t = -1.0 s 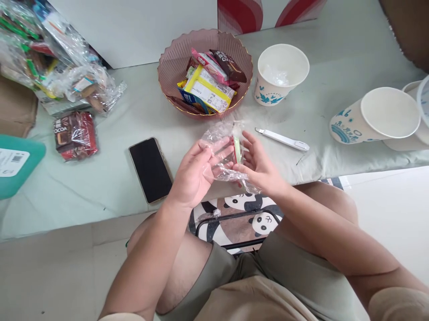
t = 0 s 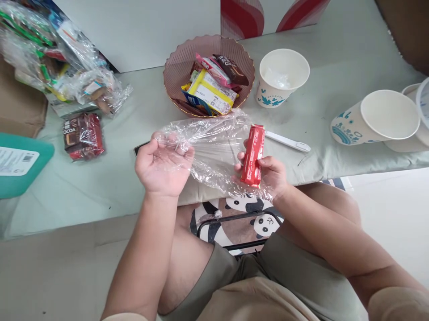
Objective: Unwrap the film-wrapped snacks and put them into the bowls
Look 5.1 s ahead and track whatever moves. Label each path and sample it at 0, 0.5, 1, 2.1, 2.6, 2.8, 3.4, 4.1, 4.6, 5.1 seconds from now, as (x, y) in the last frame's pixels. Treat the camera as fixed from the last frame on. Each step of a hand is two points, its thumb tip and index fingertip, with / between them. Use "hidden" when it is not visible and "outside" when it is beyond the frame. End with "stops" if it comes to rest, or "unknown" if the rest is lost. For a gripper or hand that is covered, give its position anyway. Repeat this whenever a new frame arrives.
clear plastic film: (211, 153) (192, 155) (182, 152) (223, 153) (233, 150) (230, 154) (219, 157) (188, 159) (218, 158) (217, 165)
green snack bar: (242, 163) (244, 170) (266, 142) (223, 65) stops
red chocolate bar: (253, 155) (254, 173) (275, 152) (192, 86) stops
left hand: (159, 137)/(158, 148) (125, 134)/(141, 137) (129, 133)/(130, 142) (175, 131)/(193, 137) (197, 138)/(196, 145) (183, 136)/(184, 142) (167, 144)/(157, 138) (231, 152)/(233, 154) (218, 142)/(222, 146) (208, 136)/(210, 140)
right hand: (253, 162)/(238, 157) (259, 155)/(236, 149) (258, 139)/(256, 128) (251, 146)/(255, 153) (277, 130)/(268, 150) (286, 123)/(271, 146) (262, 159)/(260, 152) (247, 177)/(244, 171) (247, 164)/(250, 144) (253, 152)/(252, 165)

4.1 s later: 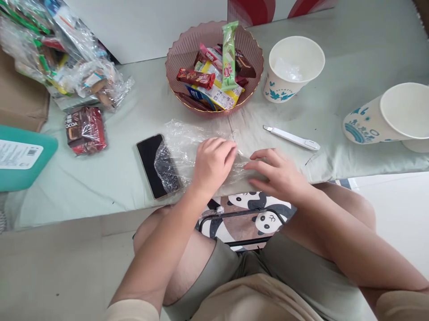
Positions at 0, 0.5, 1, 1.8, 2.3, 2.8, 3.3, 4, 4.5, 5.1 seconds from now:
clear plastic film: (191, 156) (221, 156) (220, 163) (224, 162) (217, 158) (244, 154) (244, 158) (232, 149) (257, 144) (244, 150)
left hand: (235, 149)/(237, 151) (222, 139)/(226, 142) (212, 133)/(214, 137) (206, 132)/(207, 134) (265, 173)/(267, 176) (217, 138)/(210, 144) (207, 142)/(204, 150) (192, 121)/(189, 139) (214, 141)/(211, 142) (167, 139)/(180, 153)
right hand: (251, 176)/(248, 169) (252, 162)/(255, 141) (259, 150)/(257, 164) (267, 167)/(260, 154) (259, 149)/(255, 137) (293, 122)/(280, 133) (319, 103)/(312, 107) (276, 135)/(270, 144) (307, 112)/(295, 131) (317, 120)/(302, 126)

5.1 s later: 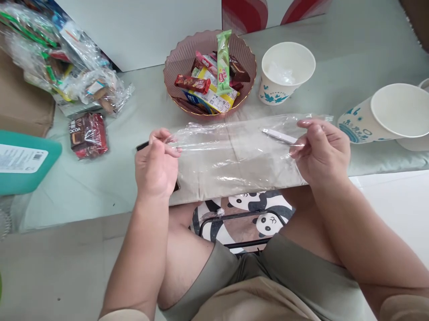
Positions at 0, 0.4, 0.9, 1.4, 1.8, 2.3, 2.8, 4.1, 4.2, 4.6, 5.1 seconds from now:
clear plastic film: (238, 152) (231, 147) (232, 145) (236, 154) (231, 156) (232, 174) (227, 164) (231, 147) (230, 148) (235, 143) (230, 145)
left hand: (162, 142)/(177, 155) (180, 147)/(187, 149) (200, 145)/(190, 122) (201, 149)/(201, 143) (197, 154)/(194, 127) (210, 177)/(226, 142) (202, 154)/(203, 134) (220, 145)/(218, 146) (222, 144)/(219, 144) (223, 157)/(215, 135) (213, 163)/(225, 163)
right hand: (307, 121)/(295, 127) (283, 146)/(311, 102) (269, 141)/(283, 109) (274, 156)/(280, 127) (269, 168)/(269, 136) (248, 179)/(235, 143) (243, 170)/(243, 168) (249, 145)/(255, 148) (249, 145)/(255, 148) (255, 147)/(262, 126) (254, 163)/(247, 152)

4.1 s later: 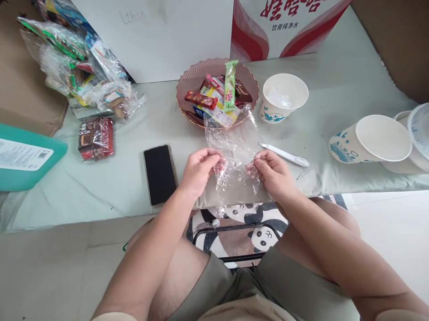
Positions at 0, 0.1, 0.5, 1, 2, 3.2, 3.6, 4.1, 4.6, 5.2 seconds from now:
clear plastic film: (233, 159) (233, 159) (237, 155) (233, 157) (238, 170) (236, 174) (240, 180) (246, 174) (242, 171) (248, 172)
left hand: (224, 156)/(221, 157) (226, 156)/(223, 155) (226, 167)/(219, 146) (217, 173)/(228, 173) (235, 172)/(225, 147) (232, 174)/(230, 170) (230, 180)/(234, 163) (243, 178)/(248, 166) (245, 174)/(242, 168) (247, 178)/(239, 157)
right hand: (250, 158)/(255, 161) (250, 158)/(255, 161) (256, 160)/(262, 142) (254, 175)/(249, 164) (253, 171)/(255, 156) (247, 177)/(255, 177) (255, 173)/(245, 174) (245, 184)/(245, 187) (244, 178)/(249, 165) (252, 163)/(249, 169)

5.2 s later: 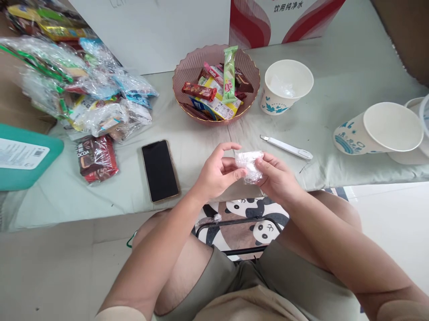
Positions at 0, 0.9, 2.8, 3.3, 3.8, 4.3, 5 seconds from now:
clear plastic film: (249, 166) (277, 86) stops
white utility knife: (288, 148) (288, 148) (288, 148) (288, 148) (280, 141) (249, 169) (241, 181)
film-wrapped brown snack: (102, 119) (102, 119) (115, 105) (212, 153) (228, 147) (233, 153) (220, 144)
left hand: (249, 172)/(240, 150) (242, 171)/(242, 162) unknown
right hand: (253, 157)/(250, 163) (281, 78)/(298, 66) (127, 117)/(126, 103) (243, 164)/(239, 157) (276, 149)/(279, 149) (242, 166)/(242, 172) (230, 180)/(235, 187)

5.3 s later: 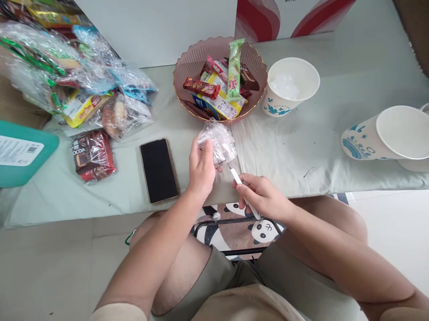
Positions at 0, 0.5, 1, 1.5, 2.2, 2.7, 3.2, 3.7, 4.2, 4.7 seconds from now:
white utility knife: (241, 187) (290, 138) (303, 145) stops
film-wrapped brown snack: (218, 144) (223, 147) (246, 164) (220, 144) (241, 169) (238, 170) (237, 169) (244, 163) stops
left hand: (208, 136)/(211, 138) (211, 143)/(212, 133) (241, 162)/(246, 150) (217, 143)/(205, 130) (247, 178)/(245, 152) (246, 174)/(242, 151) (247, 176)/(242, 152) (244, 160)/(241, 147) (241, 155)/(232, 143) (244, 152)/(239, 150)
right hand: (233, 187)/(237, 195) (287, 144)/(288, 134) (260, 163)/(260, 163) (262, 173)/(260, 175) (256, 164)/(252, 166) (255, 165)/(250, 167) (258, 160)/(253, 162) (259, 154)/(260, 147) (258, 152)/(260, 157) (260, 158)/(259, 151)

